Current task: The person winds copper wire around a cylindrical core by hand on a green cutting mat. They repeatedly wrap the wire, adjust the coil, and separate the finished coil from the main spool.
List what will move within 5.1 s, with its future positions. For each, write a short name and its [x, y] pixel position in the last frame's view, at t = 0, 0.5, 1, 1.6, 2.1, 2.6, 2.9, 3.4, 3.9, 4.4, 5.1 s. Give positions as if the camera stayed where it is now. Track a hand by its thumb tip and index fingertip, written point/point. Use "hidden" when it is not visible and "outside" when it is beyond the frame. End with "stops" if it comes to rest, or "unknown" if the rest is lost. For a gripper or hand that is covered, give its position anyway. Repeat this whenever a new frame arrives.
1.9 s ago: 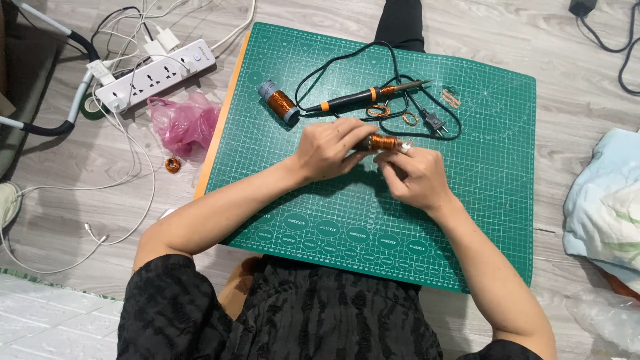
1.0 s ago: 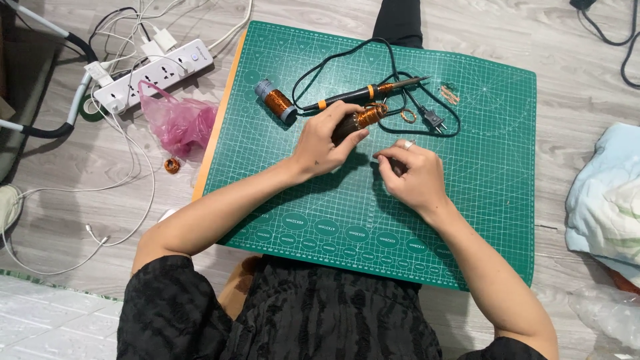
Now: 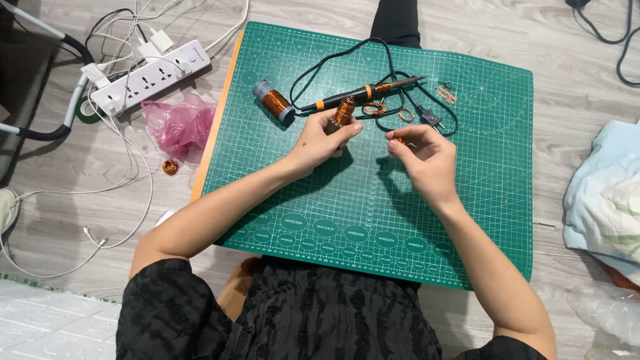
dark cylindrical core wound with copper wire: [342, 115] [343, 119] [333, 112] [328, 107] [325, 106] [294, 85] [284, 79] [288, 84] [304, 93] [276, 80] [285, 83]
small copper wire ring coil: [402, 143] [400, 131] [394, 146] [417, 134] [423, 131] [450, 119] [466, 112] [492, 101] [393, 170] hidden hidden
left hand: [358, 125]/[357, 127] [362, 130]/[358, 131] [353, 119]/[347, 121] [348, 114]/[344, 117] [345, 111]/[340, 113] [318, 80]/[314, 87] [308, 77]/[305, 81] [314, 80]/[309, 84] [328, 87]/[322, 93] [303, 74]/[298, 80] [311, 76]/[305, 83]
right hand: [391, 143]/[394, 132] [406, 136]/[407, 124] [401, 144]/[396, 135] [419, 130]/[418, 120] [431, 128]/[424, 116] [453, 110]/[459, 101] [471, 115]/[475, 105] [504, 99]/[509, 90] [383, 156]/[390, 122] [448, 118]/[458, 98] [490, 102]/[496, 96]

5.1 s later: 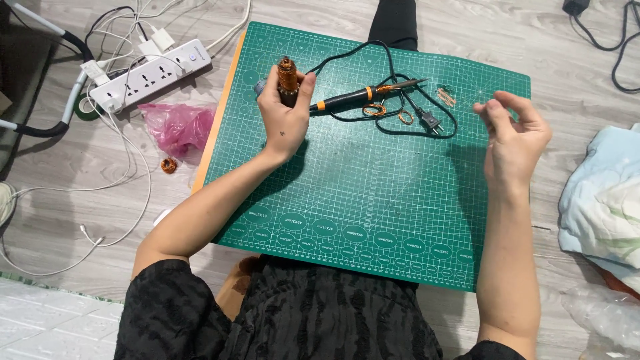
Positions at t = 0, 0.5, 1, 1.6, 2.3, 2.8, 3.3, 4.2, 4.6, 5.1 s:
dark cylindrical core wound with copper wire: [288, 82] [307, 89] [352, 131] [355, 129] [364, 145] [362, 145] [363, 146] [365, 155] [363, 160] [367, 167]
small copper wire ring coil: hidden [516, 126] [490, 181] [490, 181] [490, 181] [490, 181] [490, 181] [490, 181] [478, 175] [475, 170]
left hand: [314, 75]/[308, 82] [332, 90]/[325, 92] [372, 140]/[367, 135] [360, 141]/[364, 136] [369, 155]/[374, 125] [362, 156]/[384, 121] [365, 156]/[379, 132] [370, 163]/[371, 156] [373, 164]/[374, 159] [372, 176]/[376, 166]
right hand: [490, 104]/[497, 98] [534, 101]/[553, 96] [403, 135]/[401, 127] [382, 154]/[372, 149] [381, 157]/[376, 160] [379, 162]/[375, 165] [380, 162]/[375, 164] [391, 149]/[390, 153] [387, 154]/[385, 156] [386, 153]/[388, 155]

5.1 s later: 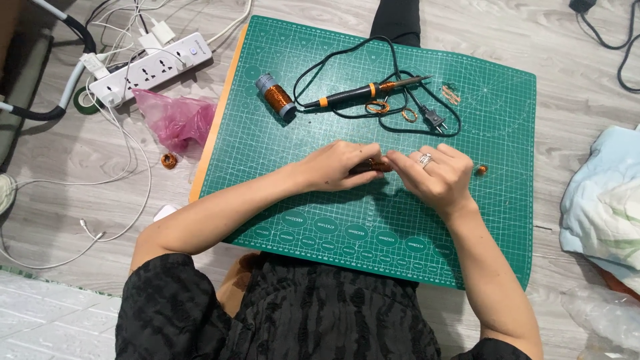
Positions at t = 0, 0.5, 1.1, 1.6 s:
dark cylindrical core wound with copper wire: [370, 165] [374, 171] [366, 139] [359, 159]
small copper wire ring coil: [481, 170] [501, 151] [472, 137] [459, 149]
left hand: [376, 174]/[379, 165] [380, 180]/[380, 161] [374, 147]/[365, 133] [363, 173]/[366, 151]
right hand: [390, 151]/[392, 153] [391, 147]/[389, 148] [386, 158]/[380, 159] [390, 154]/[380, 153]

